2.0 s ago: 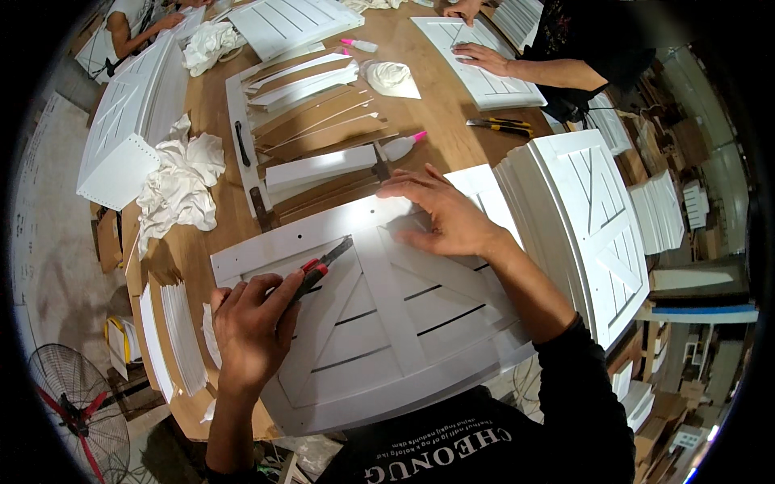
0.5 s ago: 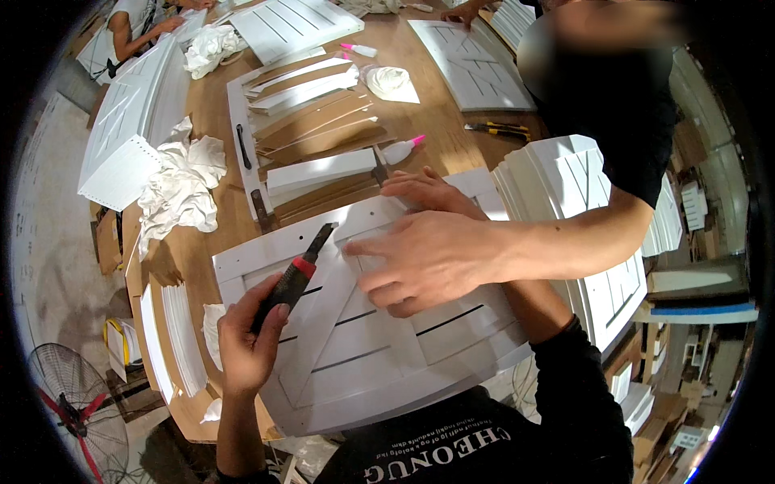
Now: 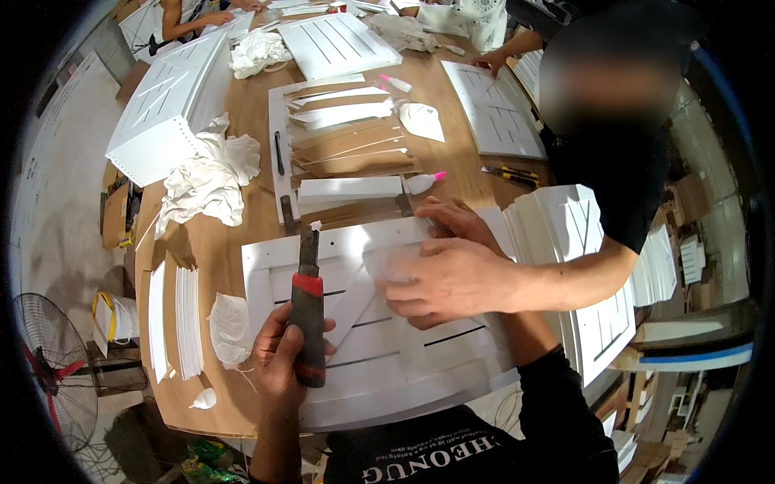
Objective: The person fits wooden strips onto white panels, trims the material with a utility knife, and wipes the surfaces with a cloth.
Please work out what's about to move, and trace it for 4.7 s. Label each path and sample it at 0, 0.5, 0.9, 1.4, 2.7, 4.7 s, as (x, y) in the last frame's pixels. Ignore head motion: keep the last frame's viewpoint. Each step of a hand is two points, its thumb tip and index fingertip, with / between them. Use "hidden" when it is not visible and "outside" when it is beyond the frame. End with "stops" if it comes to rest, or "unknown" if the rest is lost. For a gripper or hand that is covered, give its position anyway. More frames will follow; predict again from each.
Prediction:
red and black utility knife: (308, 309) (311, 308) (302, 308) (256, 330) (248, 351) (427, 404)
white panel with diagonal braces: (378, 324) (378, 324) (378, 324) (378, 324) (399, 312) (525, 272)
left hand: (295, 330)/(303, 304) (297, 326)/(308, 303) (289, 321)/(301, 297) (242, 348)/(251, 319) (246, 371)/(237, 336) (447, 419)/(436, 384)
right hand: (433, 267)/(423, 250) (416, 305)/(399, 307) (411, 260)/(389, 265) (417, 261)/(398, 255) (478, 329)/(499, 279) (605, 227)/(605, 215)

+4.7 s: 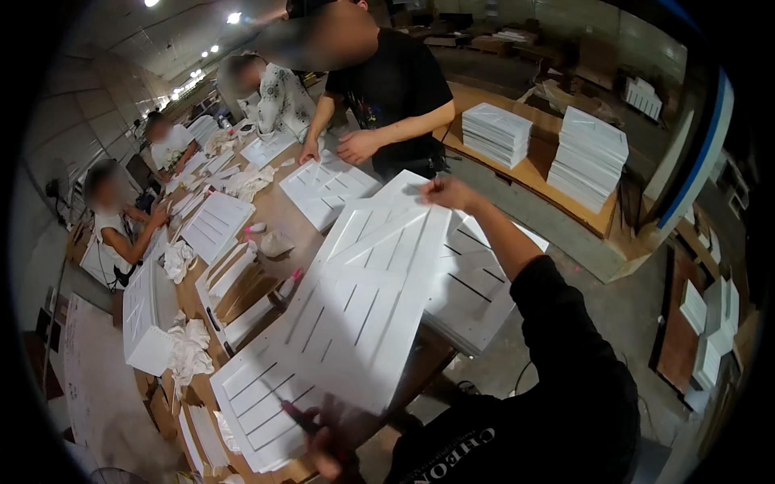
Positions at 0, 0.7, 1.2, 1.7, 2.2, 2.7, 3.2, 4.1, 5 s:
red and black utility knife: (303, 420) (320, 375) (368, 369) (450, 343) (447, 338) (445, 344) (455, 341) (295, 411) (326, 371)
white panel with diagonal braces: (361, 296) (388, 271) (429, 260) (455, 259) (441, 253) (440, 253) (444, 245) (452, 244) (452, 244)
left hand: (325, 428)/(313, 406) (338, 375)/(320, 361) (393, 385)/(380, 367) (462, 371)/(447, 345) (468, 360)/(453, 340) (472, 354)/(451, 340) (478, 358)/(449, 349) (313, 433)/(306, 415) (187, 331)/(184, 323)
right hand: (427, 199)/(426, 188) (500, 243)/(506, 218) (509, 225)/(510, 212) (570, 252)/(552, 239) (546, 240)/(533, 235) (552, 237)/(533, 233) (559, 238)/(542, 234) (348, 431)/(321, 415) (322, 395)/(325, 381)

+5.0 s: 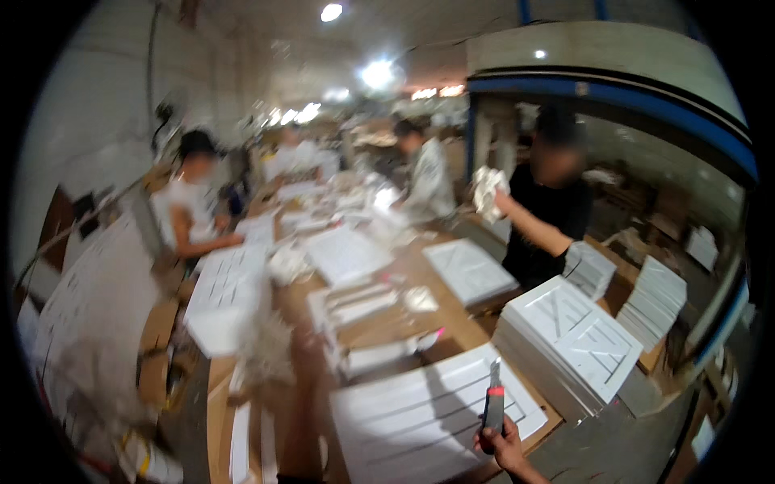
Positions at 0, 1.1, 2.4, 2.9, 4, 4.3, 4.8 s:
red and black utility knife: (493, 409) (631, 414) (631, 378) stops
white panel with diagonal braces: (572, 333) (572, 333) (570, 352) (571, 357) (564, 345) (571, 349) (571, 351)
large crumpled white cloth: (264, 348) (363, 352) (516, 383) (500, 408) (508, 394) (520, 383) (511, 381)
left hand: (323, 336)/(317, 328) (534, 273)/(490, 226) (574, 380)/(573, 370) (566, 367)/(557, 364) (562, 353)/(555, 344) (582, 376)/(583, 365) (576, 374)/(576, 362)
right hand: (484, 430)/(482, 420) (620, 408)/(623, 409) (614, 369)/(622, 375) stops

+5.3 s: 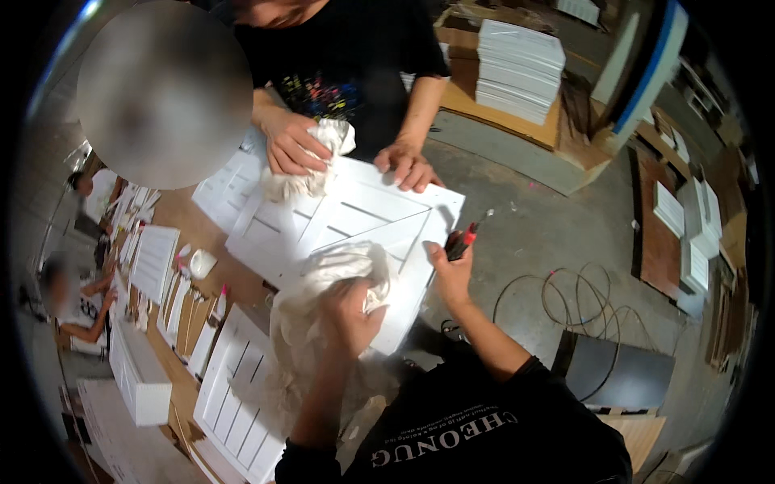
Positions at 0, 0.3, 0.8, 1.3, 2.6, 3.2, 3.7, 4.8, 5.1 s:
red and black utility knife: (461, 242) (462, 244) (465, 249) (464, 249) (484, 200) (492, 197) (484, 192) (492, 195) (488, 213)
white panel with diagonal braces: (348, 232) (343, 235) (344, 235) (349, 234) (345, 231) (346, 232) (338, 217) (344, 226) (341, 233)
large crumpled white cloth: (327, 309) (372, 265) (368, 267) (348, 262) (338, 251) (319, 278) (364, 260) (338, 303) (323, 303)
left hand: (376, 299)/(368, 276) (407, 235)/(406, 211) (394, 226)/(402, 210) (387, 230)/(394, 211) (365, 225)/(371, 201) (356, 249)/(342, 224) (421, 241)/(412, 213) (393, 305)/(373, 277) (349, 306)/(334, 289)
right hand: (429, 243)/(449, 233) (425, 248)/(448, 228) (423, 254)/(448, 233) (421, 258)/(452, 237) (452, 205)/(463, 201) (467, 199)/(472, 192) (462, 190)/(467, 182) (467, 193)/(473, 191) (461, 212)/(473, 209)

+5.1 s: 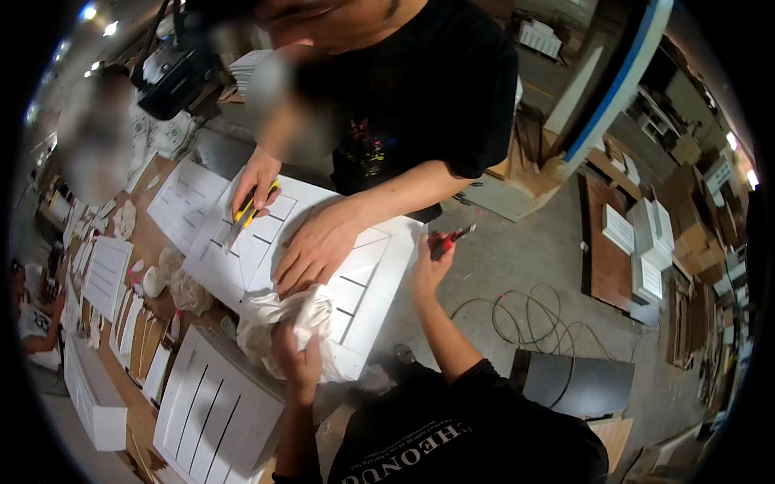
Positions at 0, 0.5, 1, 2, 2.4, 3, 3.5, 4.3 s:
red and black utility knife: (448, 241) (398, 335) (424, 363) (430, 420) (390, 419) (366, 398) (230, 442) (195, 441)
large crumpled white cloth: (288, 327) (319, 368) (330, 386) (340, 425) (302, 431) (294, 427) (255, 397) (251, 413)
left hand: (315, 330)/(299, 313) (331, 379)/(316, 360) (349, 416)/(348, 403) (353, 468)/(354, 455) (256, 449)/(262, 435) (239, 434)/(254, 420) (193, 401)/(204, 382) (210, 454)/(200, 442)
right hand: (422, 239)/(434, 238) (372, 337)/(391, 325) (403, 349)/(411, 346) (413, 423)/(418, 418) (378, 422)/(381, 417) (349, 407)/(356, 397) (243, 472)/(229, 435) (223, 464)/(185, 435)

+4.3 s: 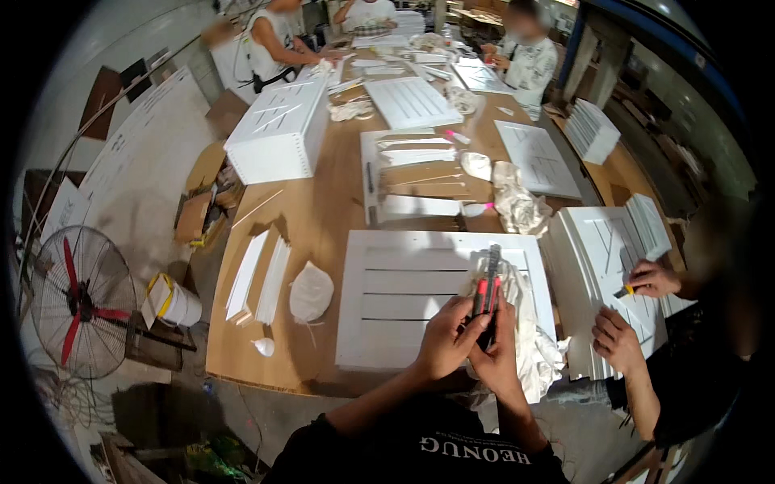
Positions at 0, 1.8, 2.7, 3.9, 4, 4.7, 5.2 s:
red and black utility knife: (487, 299) (358, 223) (355, 226) hidden hidden hidden hidden
large crumpled white cloth: (523, 329) (523, 329) (523, 329) (542, 377) (570, 393) (575, 424) (541, 390)
left hand: (484, 321)/(482, 304) (342, 228)/(345, 219) (350, 228)/(353, 219) (546, 363)/(559, 343) (586, 400)/(603, 373) (552, 428)/(550, 405) (557, 362)/(540, 334)
right hand: (469, 337)/(497, 287) (568, 360)/(574, 353) (562, 360)/(569, 351) (556, 394)/(561, 383) (558, 407)/(567, 390) (588, 430)/(576, 416) (666, 361)/(670, 337)

